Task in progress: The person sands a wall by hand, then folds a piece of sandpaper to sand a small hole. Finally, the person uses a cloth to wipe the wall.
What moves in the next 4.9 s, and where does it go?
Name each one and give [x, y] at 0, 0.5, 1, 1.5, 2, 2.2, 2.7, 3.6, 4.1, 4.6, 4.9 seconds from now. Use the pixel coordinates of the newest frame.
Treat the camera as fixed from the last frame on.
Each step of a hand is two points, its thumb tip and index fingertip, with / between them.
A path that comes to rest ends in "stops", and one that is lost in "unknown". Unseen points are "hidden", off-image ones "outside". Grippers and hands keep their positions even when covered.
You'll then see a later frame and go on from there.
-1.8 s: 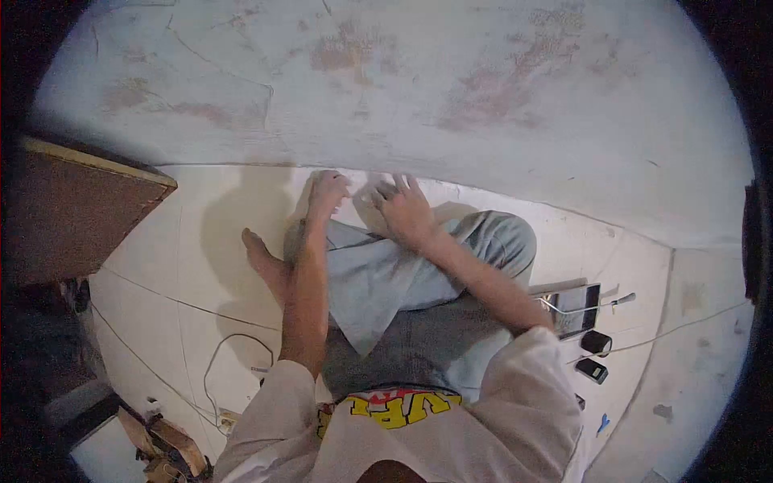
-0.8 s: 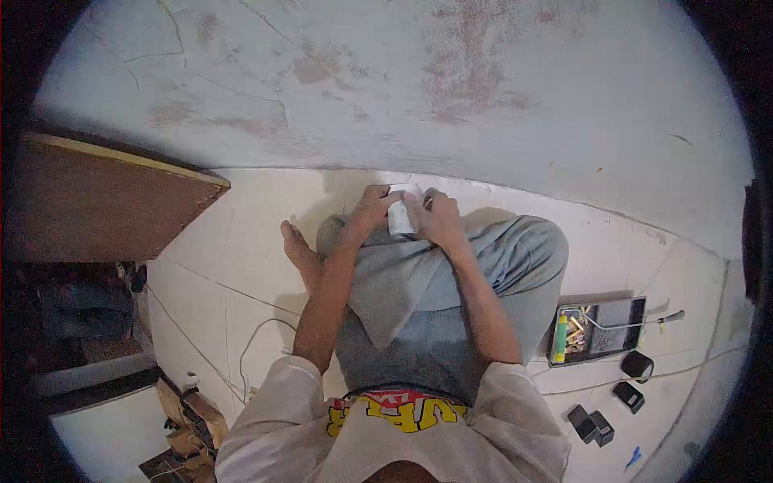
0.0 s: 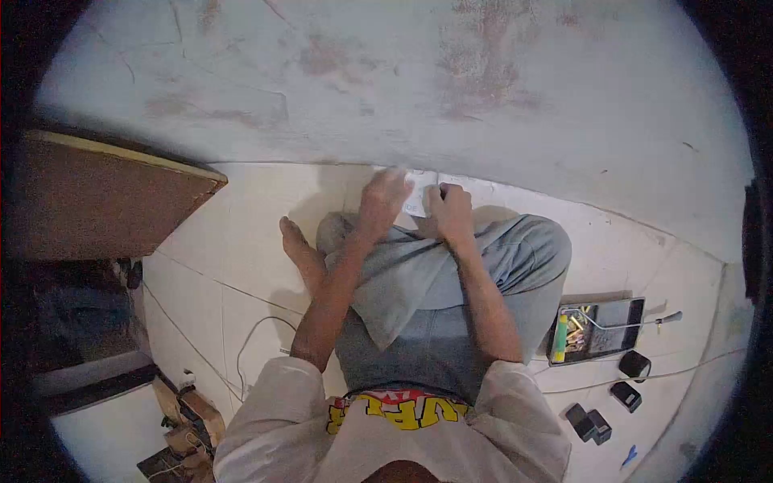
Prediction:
folded reddish-brown sandpaper: [418, 194] [420, 192] [423, 160] [420, 153] [413, 156] [416, 152] [406, 153] stops
left hand: [410, 187]/[404, 172] [428, 198]/[426, 182] [438, 163]/[422, 155] [443, 153]/[420, 142] [423, 153]/[395, 141] [440, 155]/[417, 139] [436, 151]/[403, 144] [418, 151]/[408, 142] [424, 152]/[409, 141] stops
right hand: [434, 185]/[438, 192] [431, 183]/[434, 187] [454, 173]/[456, 176] [456, 174]/[461, 173] [459, 175]/[469, 167] [459, 176]/[469, 168] [453, 175]/[466, 163] [455, 178]/[468, 167] [455, 178]/[468, 170] [451, 178]/[469, 168] [448, 177]/[467, 167]

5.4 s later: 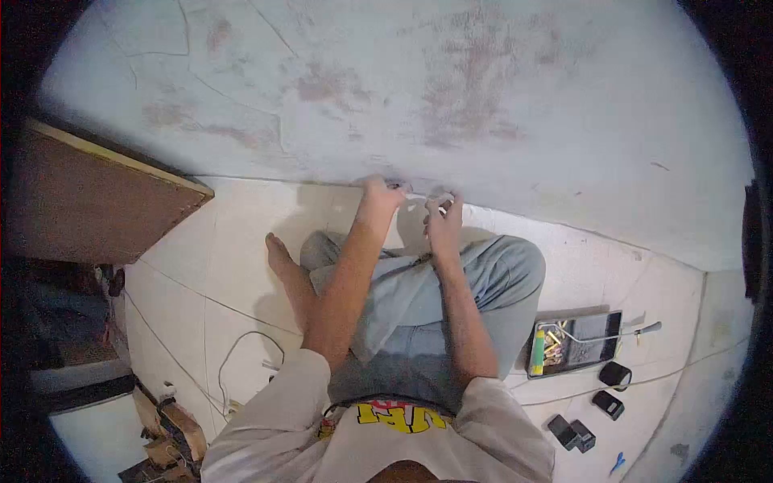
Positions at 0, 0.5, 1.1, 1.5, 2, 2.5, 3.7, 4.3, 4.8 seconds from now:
right hand: [431, 199]/[445, 189] [430, 198]/[443, 189] [430, 196]/[443, 185] [428, 197]/[443, 185] [427, 197]/[445, 186] [430, 197]/[444, 187] [417, 203]/[431, 194] [407, 224]/[415, 211] [408, 225]/[412, 209]

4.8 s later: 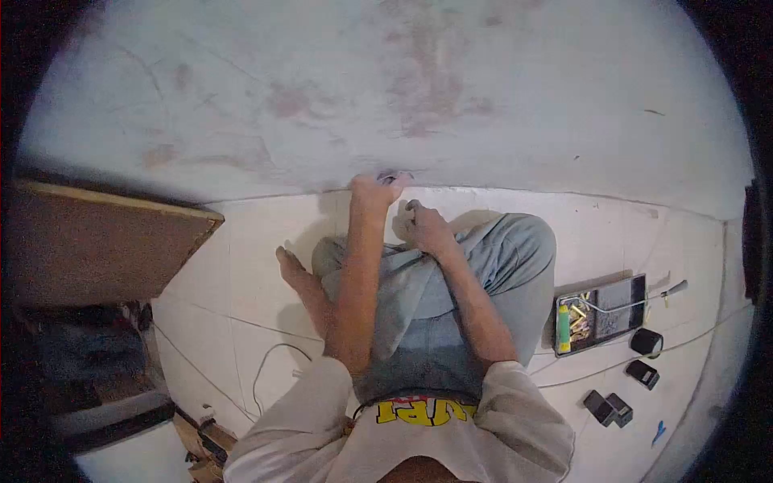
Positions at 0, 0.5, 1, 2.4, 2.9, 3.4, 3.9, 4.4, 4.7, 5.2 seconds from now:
left hand: [404, 174]/[388, 170] [403, 177]/[372, 169] [402, 180]/[377, 178] [411, 173]/[396, 172] [410, 177]/[392, 171] [416, 175]/[401, 170] [413, 176]/[397, 171] [408, 173]/[393, 167] [416, 175]/[399, 169] [418, 177]/[398, 173]
right hand: [410, 220]/[412, 203] [407, 219]/[413, 208] [402, 229]/[405, 200] [403, 216]/[416, 219] [400, 221]/[409, 212] [401, 223]/[408, 214] [399, 224]/[409, 218] [397, 223]/[406, 213] stops

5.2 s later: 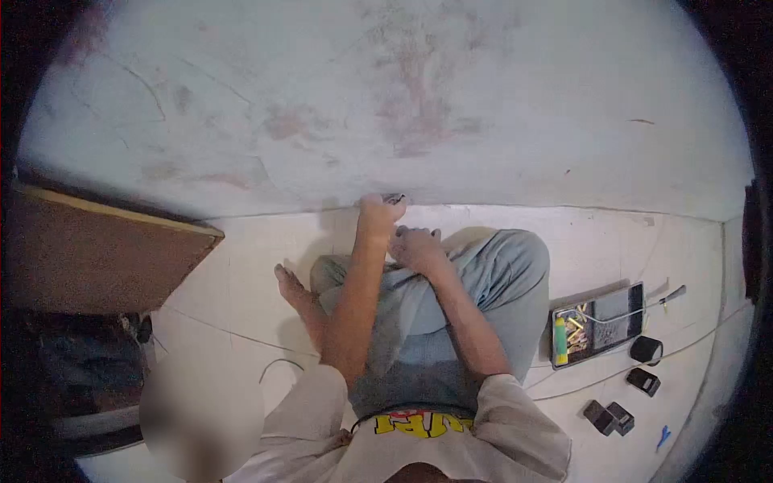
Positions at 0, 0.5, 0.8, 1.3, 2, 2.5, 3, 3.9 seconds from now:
left hand: [412, 197]/[393, 193] [411, 207]/[394, 190] [398, 192]/[385, 183] [410, 200]/[386, 193] [413, 195]/[389, 189] [399, 198]/[375, 189] [407, 192]/[389, 194] [397, 190]/[378, 195]

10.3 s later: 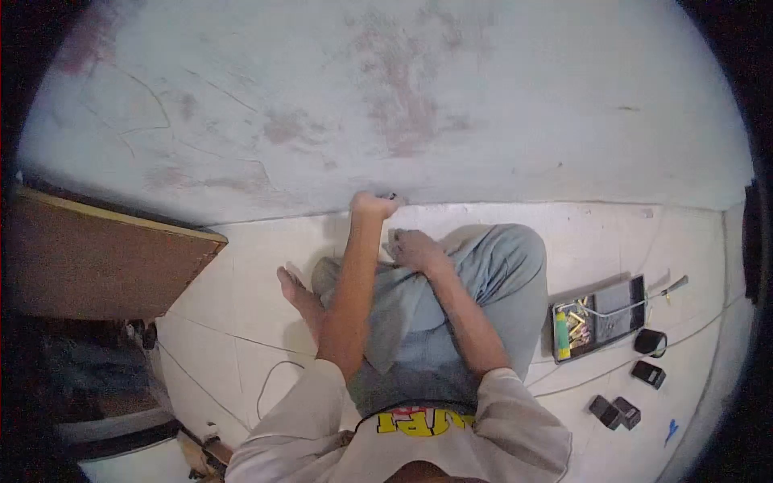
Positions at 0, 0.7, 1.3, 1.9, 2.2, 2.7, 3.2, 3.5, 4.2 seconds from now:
folded reddish-brown sandpaper: [386, 197] [383, 199] [385, 198] [391, 196] [392, 197] [390, 198] [375, 223] [390, 221] [378, 210]
left hand: [397, 196]/[380, 196] [403, 194]/[383, 192] [401, 193]/[382, 191] [406, 195]/[387, 191] [412, 196]/[388, 192] [403, 195]/[390, 194] [353, 222]/[367, 213] [367, 217]/[382, 212] [352, 228]/[369, 223]
right hand: [388, 246]/[397, 239] [388, 244]/[399, 235] [391, 243]/[400, 234] [391, 243]/[399, 235] [392, 245]/[398, 237] [390, 246]/[398, 237] [396, 229]/[404, 222] [404, 199]/[401, 205] [390, 223]/[364, 211]

